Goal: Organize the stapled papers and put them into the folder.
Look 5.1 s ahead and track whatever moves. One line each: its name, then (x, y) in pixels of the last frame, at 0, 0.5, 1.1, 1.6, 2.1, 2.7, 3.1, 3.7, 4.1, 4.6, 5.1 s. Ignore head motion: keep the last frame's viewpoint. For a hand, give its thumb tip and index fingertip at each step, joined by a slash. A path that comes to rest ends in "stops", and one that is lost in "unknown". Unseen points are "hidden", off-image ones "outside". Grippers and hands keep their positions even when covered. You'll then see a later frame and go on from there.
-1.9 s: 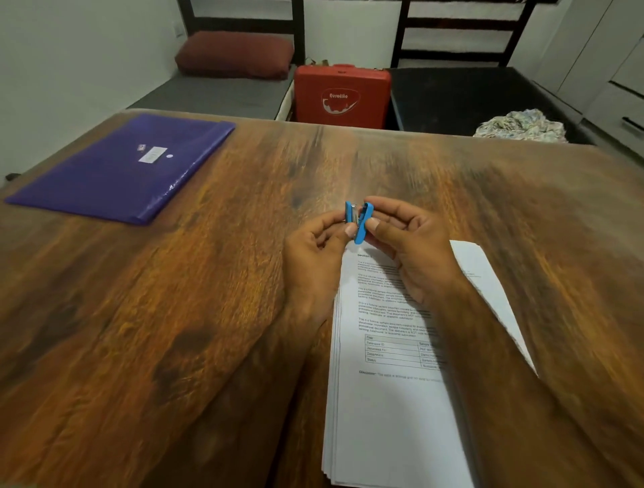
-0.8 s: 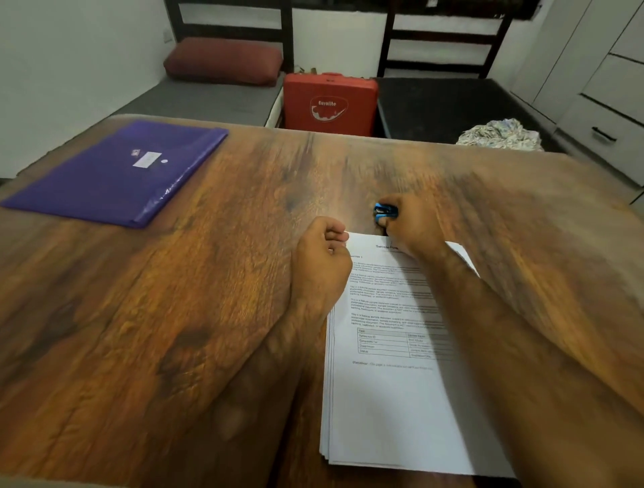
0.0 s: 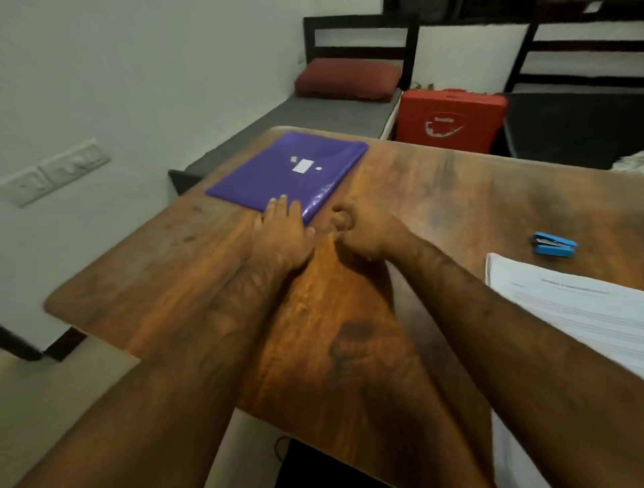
purple plastic folder: (291, 173) (308, 216) (320, 274) (320, 277) (324, 270) (323, 256) (318, 252) (295, 252) stops
stapled financial statement: (584, 337) (584, 337) (584, 337) (584, 337) (584, 337) (584, 337) (584, 337) (584, 337) (612, 401) outside outside
stapled financial statement: hidden hidden hidden hidden hidden hidden hidden hidden hidden (513, 366) (519, 333)
left hand: (312, 226)/(292, 202) (330, 264)/(327, 271) (352, 256)/(352, 243) (385, 279)/(373, 259) (390, 273)/(373, 263) (367, 257)/(374, 254) (408, 262)/(410, 259) (529, 300)/(480, 276) (547, 292)/(526, 272) (552, 291)/(538, 291) (483, 258)/(485, 258)
right hand: (338, 230)/(333, 214) (345, 228)/(359, 224) (384, 281)/(398, 273) (406, 286)/(422, 225) (415, 284)/(415, 258) (356, 306)/(372, 256) (420, 287)/(410, 273) (599, 321)/(594, 316) (605, 321)/(601, 317) (573, 307)/(566, 284) (570, 332)/(563, 307)

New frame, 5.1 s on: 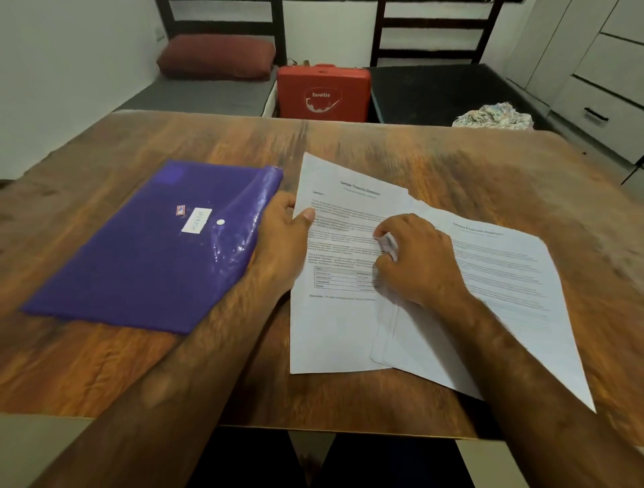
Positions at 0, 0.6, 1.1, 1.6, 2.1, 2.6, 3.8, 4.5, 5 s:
purple plastic folder: (166, 241) (166, 241) (148, 246) (169, 248) (182, 249) (183, 236) (225, 235) (174, 238) (174, 238)
stapled financial statement: (478, 297) (457, 277) (457, 277) (457, 277) (457, 277) (457, 277) (457, 277) (457, 277) (554, 298)
stapled financial statement: (347, 267) (269, 210) (280, 221) (313, 230) (332, 252) (316, 209) (188, 222) stops
left hand: (311, 210)/(310, 209) (191, 150)/(192, 157) (206, 226)/(205, 237) (242, 243)/(220, 224) (226, 231)/(215, 228) (217, 246)/(214, 234) (256, 230)/(260, 199) (394, 244)/(370, 235) (410, 226)/(418, 209)
right hand: (379, 255)/(376, 238) (317, 186)/(322, 180) (328, 197)/(332, 189) (355, 208)/(356, 200) (369, 219)/(369, 208) (354, 179)/(358, 170) (266, 221)/(255, 227) (419, 222)/(421, 220) (440, 239)/(437, 241)

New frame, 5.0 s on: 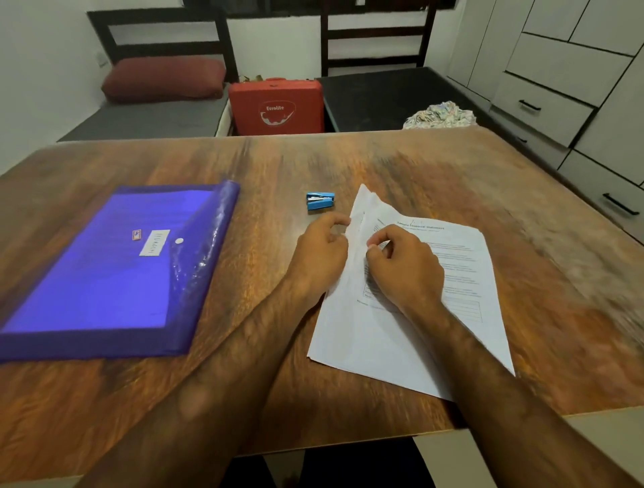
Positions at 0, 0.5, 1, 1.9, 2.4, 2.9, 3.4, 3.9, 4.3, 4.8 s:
purple plastic folder: (123, 267) (123, 267) (123, 267) (123, 267) (121, 272) (155, 270) (154, 260) (146, 253) (140, 253) (133, 249)
stapled financial statement: (423, 297) (429, 288) (425, 293) (302, 288) stops
stapled health report: hidden (324, 301) (295, 259) (197, 247) (227, 239) (281, 259) (284, 262) (281, 237) (262, 247) (234, 215)
left hand: (343, 232)/(350, 215) (345, 232)/(338, 229) (256, 218)/(253, 212) (67, 225)/(94, 228) (150, 244)/(154, 263) (201, 266)/(178, 246) (167, 250)/(163, 259) (145, 249)/(151, 249) (149, 246)/(155, 248) (151, 254)/(158, 245)
right hand: (375, 242)/(372, 244) (341, 235)/(349, 222) (348, 251)/(348, 235) (245, 222)/(240, 215) (270, 219)/(268, 212) (320, 233)/(316, 229) (317, 229)/(314, 226) (321, 222)/(322, 219) (296, 216)/(296, 212) (283, 191)/(281, 192)

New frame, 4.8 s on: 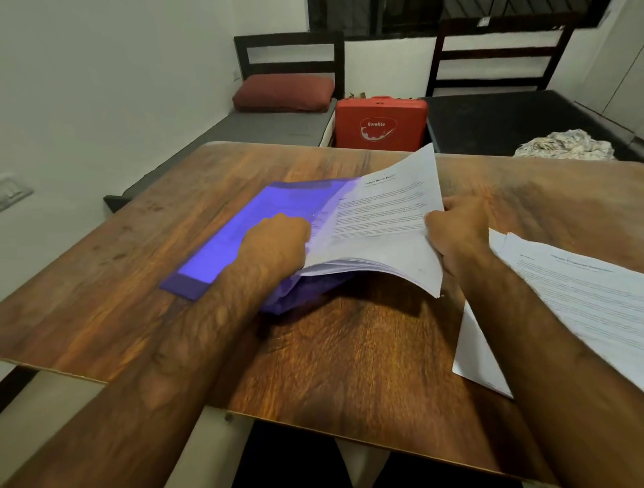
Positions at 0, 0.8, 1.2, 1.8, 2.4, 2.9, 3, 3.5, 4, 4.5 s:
purple plastic folder: (257, 236) (255, 235) (258, 234) (282, 245) (276, 244) (282, 243) (282, 243) (275, 246) stops
stapled health report: (374, 221) (368, 227) (352, 229) (279, 235) (270, 236) (270, 234) (271, 234) (261, 234) (287, 240) (287, 240)
left hand: (299, 244)/(302, 237) (292, 250)/(304, 223) (303, 246)/(309, 216) (322, 259)/(317, 223) (307, 254)/(308, 221) (305, 253)/(306, 221) (307, 253)/(307, 222) (304, 258)/(306, 236) (403, 267)/(393, 261) (501, 275)/(478, 254)
right hand: (425, 207)/(427, 207) (413, 211)/(413, 206) (386, 216)/(383, 212) (307, 240)/(306, 245) (334, 244)/(325, 234) (324, 241)/(325, 228) (319, 238)/(323, 228) (312, 239)/(315, 238) (418, 234)/(412, 237) (508, 275)/(509, 279)

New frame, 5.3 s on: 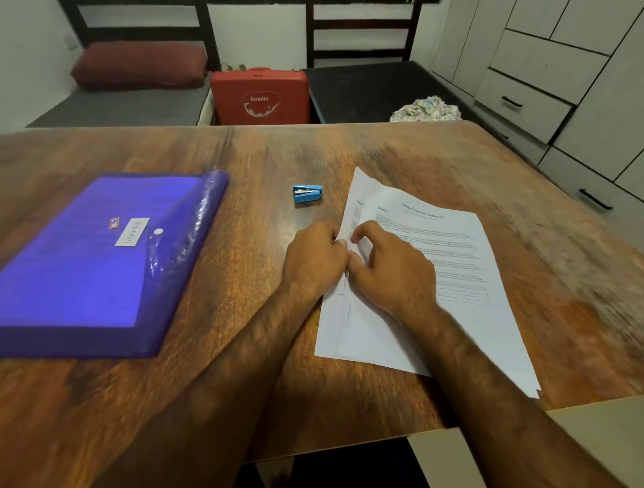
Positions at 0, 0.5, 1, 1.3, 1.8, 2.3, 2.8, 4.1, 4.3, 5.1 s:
purple plastic folder: (101, 256) (101, 256) (101, 256) (101, 256) (105, 262) (126, 258) (131, 263) (134, 260) (128, 264) (116, 267)
stapled financial statement: (438, 285) (458, 289) (454, 283) stops
stapled education transcript: (337, 292) (285, 249) (287, 251) (294, 253) (310, 241) (307, 249) (296, 263) (300, 282) (272, 245) (252, 233)
left hand: (344, 234)/(344, 235) (219, 239)/(231, 236) (214, 242)/(224, 236) (216, 236)/(229, 228) (140, 253)/(170, 244) (204, 224)/(185, 238) (222, 259)/(190, 242) (173, 239)/(169, 246) (175, 247)/(174, 242) (136, 288)/(167, 270)
right hand: (344, 247)/(355, 233) (363, 247)/(366, 241) (347, 235)/(343, 223) (352, 238)/(350, 223) (360, 240)/(359, 224) (358, 240)/(359, 224) (349, 237)/(346, 224) (338, 234)/(327, 226) (319, 207)/(315, 203) (305, 212)/(303, 198)

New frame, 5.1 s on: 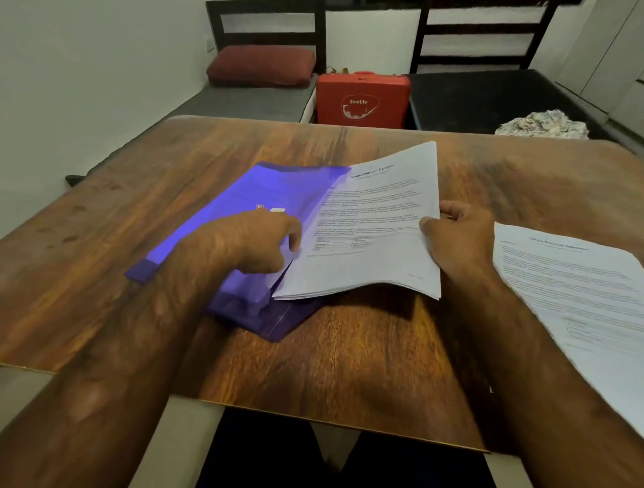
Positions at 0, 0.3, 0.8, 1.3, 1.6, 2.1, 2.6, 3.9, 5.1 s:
purple plastic folder: (247, 236) (245, 233) (272, 231) (247, 232) (238, 235) (238, 235) (238, 235) (238, 235) (233, 238)
stapled financial statement: (574, 312) (574, 312) (574, 312) (574, 312) (574, 312) (574, 312) (545, 314) (428, 284) (411, 286)
stapled education transcript: (367, 226) (359, 226) (272, 220) (237, 224) stops
left hand: (272, 256)/(296, 245) (284, 252)/(298, 241) (299, 245)/(306, 224) (299, 247)/(298, 235) (406, 242)/(397, 237) (526, 269)/(497, 245) (486, 244)/(464, 218) (375, 223)/(383, 213) (310, 236)/(264, 220)
right hand: (425, 215)/(426, 202) (412, 218)/(413, 207) (306, 230)/(302, 219) (322, 225)/(315, 236) (422, 229)/(414, 230) (542, 265)/(534, 266) (502, 256)/(492, 256) (484, 262)/(488, 248) (456, 261)/(451, 239)

